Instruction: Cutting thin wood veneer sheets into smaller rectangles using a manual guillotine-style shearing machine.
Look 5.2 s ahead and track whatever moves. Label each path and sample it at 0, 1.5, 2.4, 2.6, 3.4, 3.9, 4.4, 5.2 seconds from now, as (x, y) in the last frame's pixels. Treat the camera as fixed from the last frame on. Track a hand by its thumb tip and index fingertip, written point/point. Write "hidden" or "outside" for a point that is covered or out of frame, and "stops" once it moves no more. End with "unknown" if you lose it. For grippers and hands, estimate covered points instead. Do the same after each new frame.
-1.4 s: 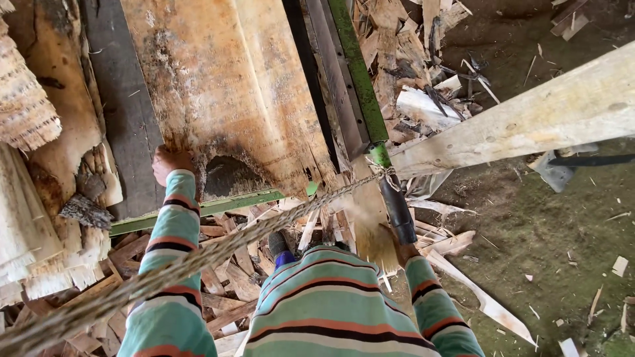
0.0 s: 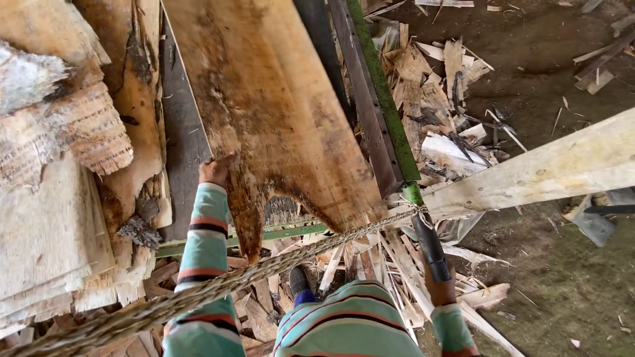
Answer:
large rectangular veneer sheet: (266, 99) (178, 156) (187, 146) (183, 151) (182, 153) (191, 153) (195, 149) (199, 154)
green guillotine blade lever with black handle: (377, 104) (369, 111) (372, 108) (365, 115) (375, 112) (374, 113) (367, 116) (370, 124)
left hand: (233, 152)/(231, 153) (247, 198)/(253, 197) (264, 182)/(270, 186) (258, 187)/(264, 189) (239, 194)/(244, 192) (260, 185)/(264, 183) (270, 181)/(275, 182) (272, 188)/(284, 186)
right hand: (420, 256)/(424, 249) (422, 251)/(430, 222) (423, 244)/(432, 225) (407, 252)/(416, 234) (412, 245)/(420, 227) (412, 243)/(424, 225) (408, 243)/(419, 224) (403, 248)/(420, 232)

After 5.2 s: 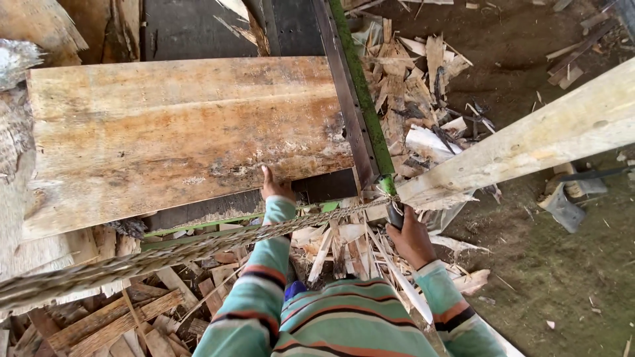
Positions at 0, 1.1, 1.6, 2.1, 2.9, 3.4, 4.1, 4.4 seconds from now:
large rectangular veneer sheet: (189, 134) (175, 127) (180, 157) (167, 210) (147, 228) outside outside hidden
green guillotine blade lever with black handle: (352, 99) (348, 83) (356, 61) (363, 44) (349, 8) stops
left hand: (261, 173)/(273, 172) (396, 248)/(396, 217) (258, 185)/(260, 197) (187, 249)/(194, 242) (199, 256)/(193, 251) (150, 288)/(147, 281) outside outside
right hand: (389, 225)/(404, 209) (386, 230)/(387, 223) unknown

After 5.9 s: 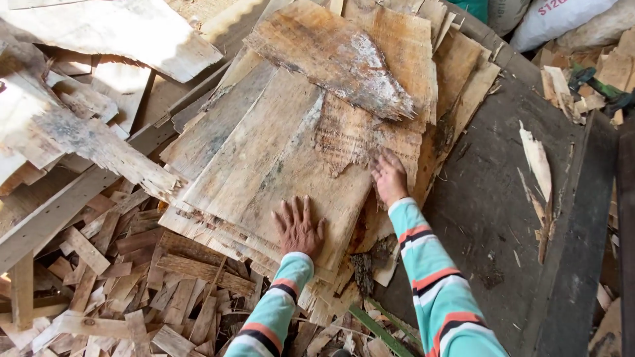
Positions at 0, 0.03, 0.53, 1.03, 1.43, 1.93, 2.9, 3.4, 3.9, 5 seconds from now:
tapered orange veneer piece with white patch: (332, 58) (332, 58) (324, 66) (334, 123) (315, 189) (265, 230) hidden hidden hidden (439, 311)
long brown veneer sheet with jagged end: (397, 64) (397, 64) (389, 80) (427, 142) (419, 163) (419, 163) (401, 188) (401, 95) (284, 103) (284, 103)
left hand: (323, 221)/(303, 198) (323, 220)/(304, 198) (322, 218)/(301, 198) (309, 214)/(290, 192) (278, 210)/(269, 208) (215, 255)/(216, 256) unknown
right hand: (379, 158)/(379, 150) (380, 151)/(380, 142) (375, 111)/(371, 110) (382, 206)/(378, 181) (409, 309)/(395, 278) (370, 338)/(363, 334) (432, 242)/(427, 226) (468, 100)/(460, 88) (369, 274)/(374, 255) outside

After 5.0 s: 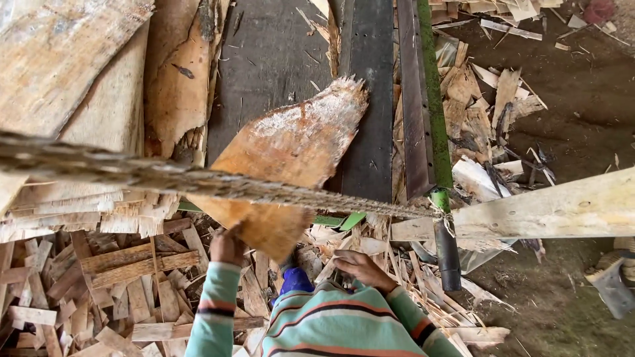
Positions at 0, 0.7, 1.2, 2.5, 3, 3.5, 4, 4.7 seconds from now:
green guillotine blade lever with black handle: (422, 99) (422, 99) (415, 100) (419, 90) (424, 83) (422, 93) (424, 98) (435, 106)
tapered orange veneer piece with white patch: (278, 164) (339, 142) (352, 104) (327, 102) (328, 101) (342, 104) (347, 121) (358, 112)
left hand: (239, 225)/(241, 220) (323, 214)/(329, 213) (347, 165)/(348, 165) (354, 185)/(329, 151) (329, 162)/(332, 147) (266, 155)/(267, 154) (316, 170)/(305, 169) (330, 159)/(315, 151)
right hand: (340, 262)/(336, 252) (452, 223)/(432, 217) (421, 233)/(436, 219) (423, 229)/(437, 227) (428, 226)/(438, 227) (426, 231)/(438, 229) (427, 230)/(439, 224) (443, 227)/(464, 203)

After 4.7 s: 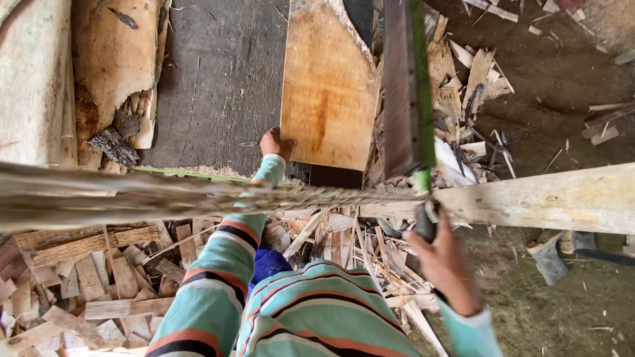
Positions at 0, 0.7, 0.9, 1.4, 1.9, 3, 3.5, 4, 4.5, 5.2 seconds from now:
green guillotine blade lever with black handle: (409, 89) (388, 81) stops
tapered orange veneer piece with white patch: (327, 87) (313, 85) (303, 107) (292, 150) (293, 159) (292, 169) (281, 157) (260, 157) (235, 153) (246, 152)
narrow veneer offcut strip: hidden hidden (364, 154) (348, 163) (381, 212) hidden hidden hidden hidden hidden
left hand: (295, 140)/(279, 130) (287, 144)/(278, 136) (257, 171)/(267, 172) (253, 219)/(254, 211) (267, 231)/(264, 228) (248, 150)/(236, 128) (246, 158)/(225, 132) (236, 204)/(222, 173) (227, 217)/(215, 182) (153, 199)/(155, 190)
right hand: (404, 228)/(429, 202) (378, 232)/(392, 220) (398, 227)/(395, 222) (343, 207)/(334, 203) (366, 223)/(363, 224) (344, 226)/(338, 218) (334, 225)/(334, 207) (318, 211)/(314, 193) (315, 192)/(304, 188) (433, 235)/(386, 218)

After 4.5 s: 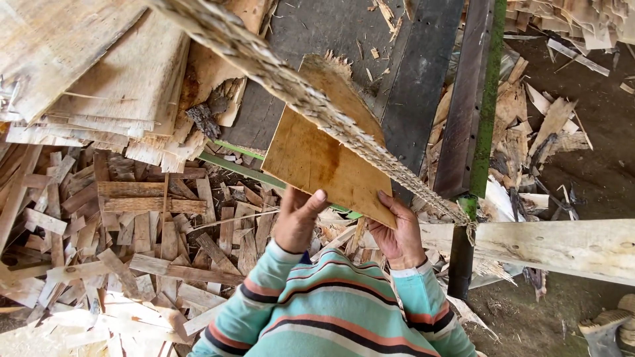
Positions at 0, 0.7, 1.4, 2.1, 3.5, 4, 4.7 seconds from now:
green guillotine blade lever with black handle: (473, 104) (473, 104) (464, 112) (451, 119) (473, 107) stops
tapered orange veneer piece with white patch: (329, 144) (322, 152) (342, 127) (332, 141) (336, 149) (335, 140) (333, 140)
left hand: (316, 193)/(307, 164) (240, 172)/(242, 166) (283, 93)/(276, 90) (274, 100)/(269, 100) (290, 201)/(293, 190) (289, 183)/(298, 170) (282, 160)/(293, 146)
right hand: (387, 194)/(377, 189) (495, 259)/(444, 236) (428, 252)/(438, 245) (404, 252)/(415, 248) (372, 206)/(375, 206) (371, 201)/(370, 196) (392, 187)/(384, 179)

